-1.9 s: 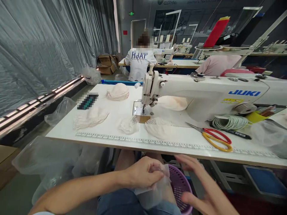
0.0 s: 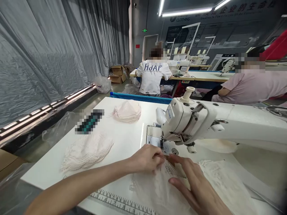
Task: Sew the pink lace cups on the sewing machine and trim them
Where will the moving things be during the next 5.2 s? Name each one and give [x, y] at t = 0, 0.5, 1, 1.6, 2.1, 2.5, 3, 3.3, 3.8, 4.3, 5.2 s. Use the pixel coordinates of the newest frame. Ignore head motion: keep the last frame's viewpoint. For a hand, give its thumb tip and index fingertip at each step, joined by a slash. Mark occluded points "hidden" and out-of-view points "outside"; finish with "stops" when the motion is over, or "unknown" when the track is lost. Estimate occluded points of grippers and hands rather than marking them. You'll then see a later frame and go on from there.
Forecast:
pale pink lace cup piece: [159, 188] [158, 183] [159, 182] [160, 184] [163, 180] [162, 165] [163, 162] [166, 163] stops
left hand: [163, 159]/[163, 165] [158, 157]/[156, 162] [160, 164]/[158, 161] [159, 162]/[162, 154] [168, 169]/[160, 163] [164, 158]/[159, 149] [165, 157]/[160, 151] [176, 201]/[161, 174] [160, 161]/[160, 164] [157, 167]/[161, 171] [157, 167]/[159, 176]
right hand: [173, 177]/[171, 159] [174, 171]/[167, 171] [176, 175]/[166, 167] [174, 175]/[169, 167] [173, 180]/[169, 173] [169, 166]/[165, 154] [169, 172]/[168, 156] [180, 179]/[171, 179] [175, 168]/[167, 166] [178, 178]/[168, 180] [175, 180]/[167, 180]

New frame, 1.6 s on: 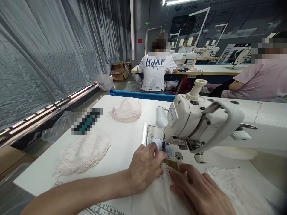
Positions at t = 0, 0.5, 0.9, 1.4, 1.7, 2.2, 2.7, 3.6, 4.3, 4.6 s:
pale pink lace cup piece: [161, 192] [164, 189] [163, 170] [164, 167] [167, 169] [166, 169] [166, 169] [166, 170] [165, 170] [166, 167]
left hand: [160, 167]/[164, 158] [169, 176]/[161, 168] [166, 163]/[160, 152] [167, 162]/[161, 154] outside/[161, 183] [160, 167]/[161, 171] [156, 173]/[162, 178] [157, 174]/[159, 184] [157, 176]/[161, 183] [161, 180]/[164, 183]
right hand: [177, 184]/[171, 174] [175, 191]/[171, 180] [171, 173]/[167, 158] [171, 181]/[170, 161] [184, 193]/[172, 190] [178, 177]/[169, 174] [182, 189]/[169, 191] [178, 192]/[168, 191] [173, 195]/[168, 195] [172, 198]/[169, 197]

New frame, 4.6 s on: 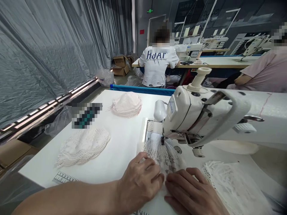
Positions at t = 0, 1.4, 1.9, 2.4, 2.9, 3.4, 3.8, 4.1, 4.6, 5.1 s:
pale pink lace cup piece: [164, 160] [161, 141] [159, 140] [160, 136] [143, 174] outside outside hidden outside outside
left hand: [159, 172]/[162, 175] [160, 153]/[159, 157] [160, 153]/[159, 158] [164, 156]/[159, 147] [156, 200]/[148, 207] outside/[150, 204] unknown
right hand: [168, 189]/[166, 189] [175, 173]/[171, 156] [170, 177]/[164, 158] [172, 165]/[169, 153] [162, 174]/[164, 159] [165, 199]/[169, 208] unknown

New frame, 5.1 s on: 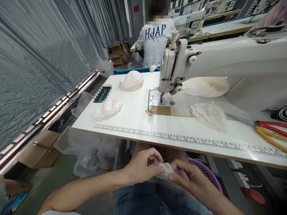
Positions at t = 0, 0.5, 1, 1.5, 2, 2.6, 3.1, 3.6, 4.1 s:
pale pink lace cup piece: [167, 174] [165, 172] [163, 168] [163, 170] [163, 170] [161, 175] [159, 177] [163, 177] [162, 177]
left hand: [166, 171]/[162, 163] [163, 166]/[163, 165] [159, 159]/[156, 163] [158, 162]/[154, 164] [157, 162]/[153, 164] [158, 170]/[157, 169] [161, 166]/[156, 171] [163, 174]/[160, 173] [163, 171]/[160, 173]
right hand: [167, 173]/[173, 179] [167, 170]/[169, 170] [171, 173]/[172, 175] [172, 178]/[173, 181] [171, 179]/[177, 183] [168, 176]/[172, 184] [164, 181]/[168, 183] [167, 182]/[173, 185] [167, 182]/[173, 187]

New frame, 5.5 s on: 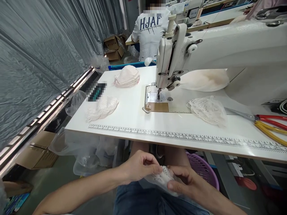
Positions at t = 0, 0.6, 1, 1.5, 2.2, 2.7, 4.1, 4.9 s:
pale pink lace cup piece: [162, 178] [164, 175] [162, 172] [161, 177] [160, 175] [160, 174] [166, 175] [167, 170]
left hand: [168, 172]/[161, 174] [166, 179]/[162, 174] [164, 173]/[162, 172] [164, 177]/[160, 174] [164, 177]/[160, 174] [164, 177]/[160, 174] [166, 168]/[162, 170] [167, 168]/[163, 167]
right hand: [166, 185]/[170, 189] [167, 179]/[174, 185] [164, 171]/[161, 161] [165, 171]/[166, 176] [164, 172]/[163, 176] [163, 171]/[163, 175] [175, 177]/[179, 185] [167, 167]/[174, 176]

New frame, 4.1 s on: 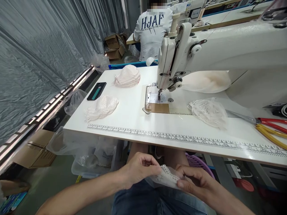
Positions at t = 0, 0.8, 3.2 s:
pale pink lace cup piece: [166, 177] [167, 172] [155, 97]
left hand: [166, 170]/[162, 172] [167, 171]/[163, 170] [156, 95]/[154, 99]
right hand: [175, 180]/[178, 188] [167, 170]/[174, 179] unknown

